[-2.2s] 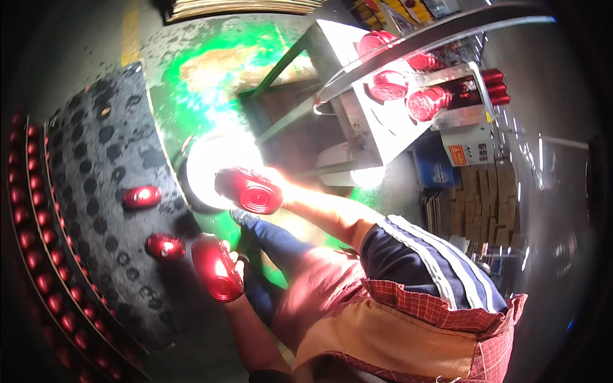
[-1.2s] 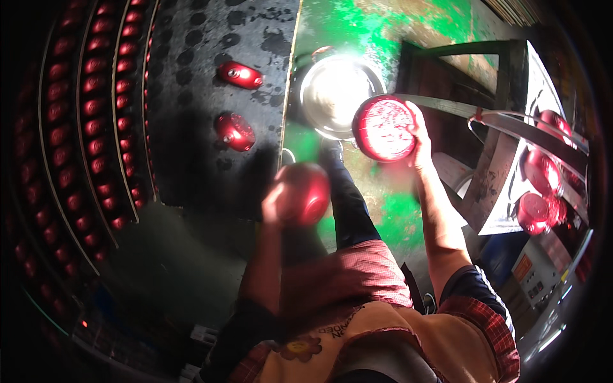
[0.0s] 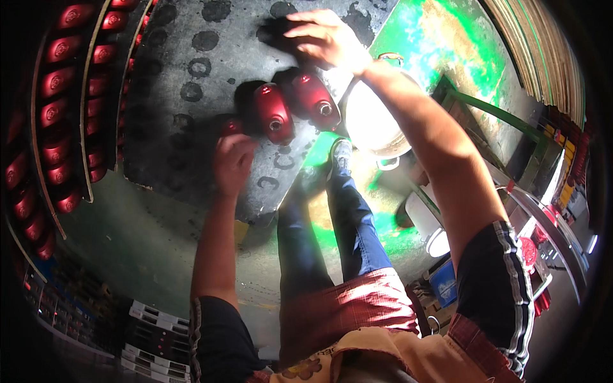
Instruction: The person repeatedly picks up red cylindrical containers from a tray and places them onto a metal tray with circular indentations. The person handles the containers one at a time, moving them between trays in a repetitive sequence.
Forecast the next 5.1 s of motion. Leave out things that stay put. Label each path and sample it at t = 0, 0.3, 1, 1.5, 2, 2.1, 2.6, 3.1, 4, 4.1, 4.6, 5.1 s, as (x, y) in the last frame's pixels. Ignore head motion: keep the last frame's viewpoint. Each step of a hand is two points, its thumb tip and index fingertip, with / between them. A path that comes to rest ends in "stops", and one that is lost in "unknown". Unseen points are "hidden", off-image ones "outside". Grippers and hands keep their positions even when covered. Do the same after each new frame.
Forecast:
red glossy bottle: (273, 112) (273, 112) (275, 110) (314, 249) (401, 350) (418, 352) (499, 310) (515, 272) (521, 277) stops
red glossy bottle: (315, 99) (315, 99) (317, 102) (404, 242) (467, 330) (461, 329) (496, 294) (513, 258) (510, 251) stops
red glossy bottle: (305, 40) (317, 33) hidden hidden hidden (444, 328) (482, 301) (503, 265) (513, 249) (513, 249) (518, 251) (520, 263)
red glossy bottle: (228, 130) (234, 132) hidden hidden hidden (354, 351) (466, 303) (481, 266) (480, 300) (481, 302) (487, 290) (485, 290)
red glossy bottle: hidden hidden hidden hidden (500, 208) (500, 208) (500, 208) (500, 208) (504, 225) (504, 225) hidden hidden
left hand: (249, 149)/(252, 145) (257, 143)/(250, 126) (276, 129)/(275, 110) (294, 278)/(293, 266) (374, 353)/(385, 351) (395, 356)/(406, 352) (494, 309)/(501, 302) (513, 269)/(516, 262) (509, 303)/(517, 293) (511, 305)/(518, 295) (522, 299)/(528, 291) (522, 298)/(528, 291)
right hand: (303, 49)/(293, 34) (325, 34)/(302, 26) (329, 117)/(312, 108) (414, 262)/(399, 256) (455, 339)/(460, 333) (457, 336)/(462, 329) (493, 303)/(498, 298) (514, 268)/(518, 262) (510, 247)/(518, 246) (510, 246)/(516, 246) (512, 247)/(515, 248) (514, 253)/(519, 256)

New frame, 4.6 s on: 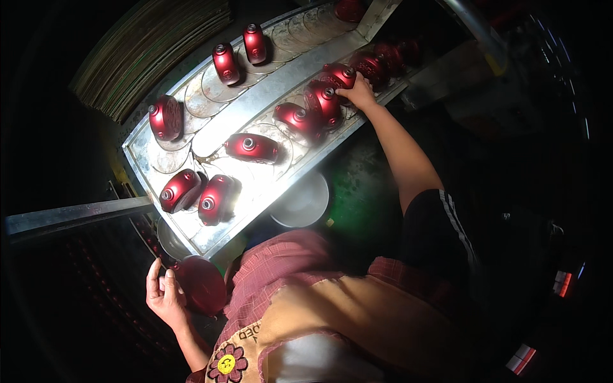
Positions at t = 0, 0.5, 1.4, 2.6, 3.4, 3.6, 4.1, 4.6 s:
red glossy bottle: (340, 78) (354, 75) hidden hidden hidden hidden hidden hidden
red glossy bottle: (201, 284) (199, 287) (238, 223) (223, 97) (176, 123) stops
red glossy bottle: (252, 147) (252, 147) (313, 104) hidden hidden hidden hidden hidden
red glossy bottle: (180, 190) (180, 190) (254, 171) (285, 125) hidden hidden hidden hidden
red glossy bottle: (166, 117) (166, 117) (166, 117) (166, 117) (166, 117) (166, 117) (250, 153) (275, 227)
red glossy bottle: (226, 63) (226, 63) (226, 63) (226, 63) (226, 63) (190, 280) (212, 197) (251, 191)
red glossy bottle: (351, 9) (351, 9) (351, 9) (351, 9) (166, 75) (150, 164) stops
left hand: (169, 271)/(157, 260) (167, 270)/(157, 260) (258, 181)/(254, 156) (206, 52)/(202, 48) (200, 203)/(196, 184) (212, 263)/(203, 243) (224, 193)/(212, 185) (247, 237)/(240, 223)
right hand: (341, 87)/(359, 68) (343, 88)/(361, 64) (316, 111)/(322, 83) (305, 52)/(315, 36) (205, 62)/(218, 57) (258, 94)/(261, 76) (263, 141)/(276, 108) (293, 170)/(310, 147)

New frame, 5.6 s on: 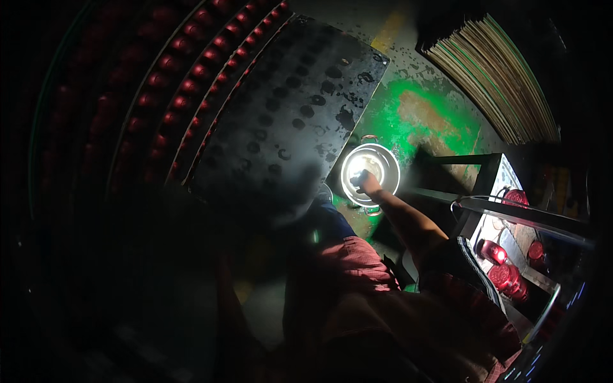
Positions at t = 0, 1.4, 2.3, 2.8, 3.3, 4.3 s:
large black board: (283, 120) (270, 157) (277, 197) (267, 197) (265, 233) (275, 294)
left hand: (222, 251)/(225, 249) (207, 267)/(210, 271) (234, 284)/(246, 289) (300, 283)/(314, 281) (375, 252)/(386, 241) (370, 280)/(374, 265)
right hand: (352, 182)/(355, 176) (352, 139)/(341, 138) (359, 141)/(343, 144) (248, 119)/(251, 129) (202, 228)/(211, 227) (204, 302)/(214, 298)

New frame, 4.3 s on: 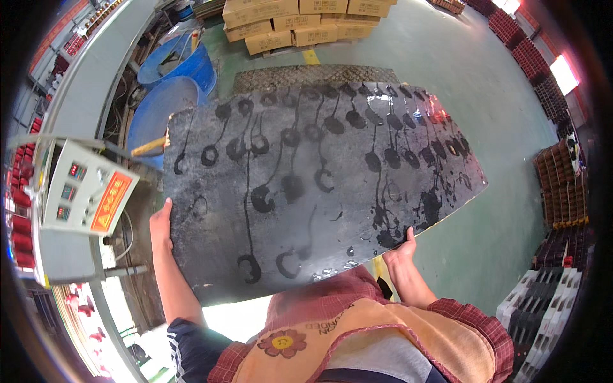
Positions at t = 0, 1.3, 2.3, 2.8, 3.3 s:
large black board: (311, 182) (326, 218) (369, 218) (369, 218) hidden
left hand: (169, 202)/(171, 207) (181, 253)/(170, 253) outside outside outside
right hand: (407, 226)/(393, 218) (404, 290)/(390, 289) (359, 264)/(355, 268) (267, 327)/(268, 326) (220, 367)/(222, 366)

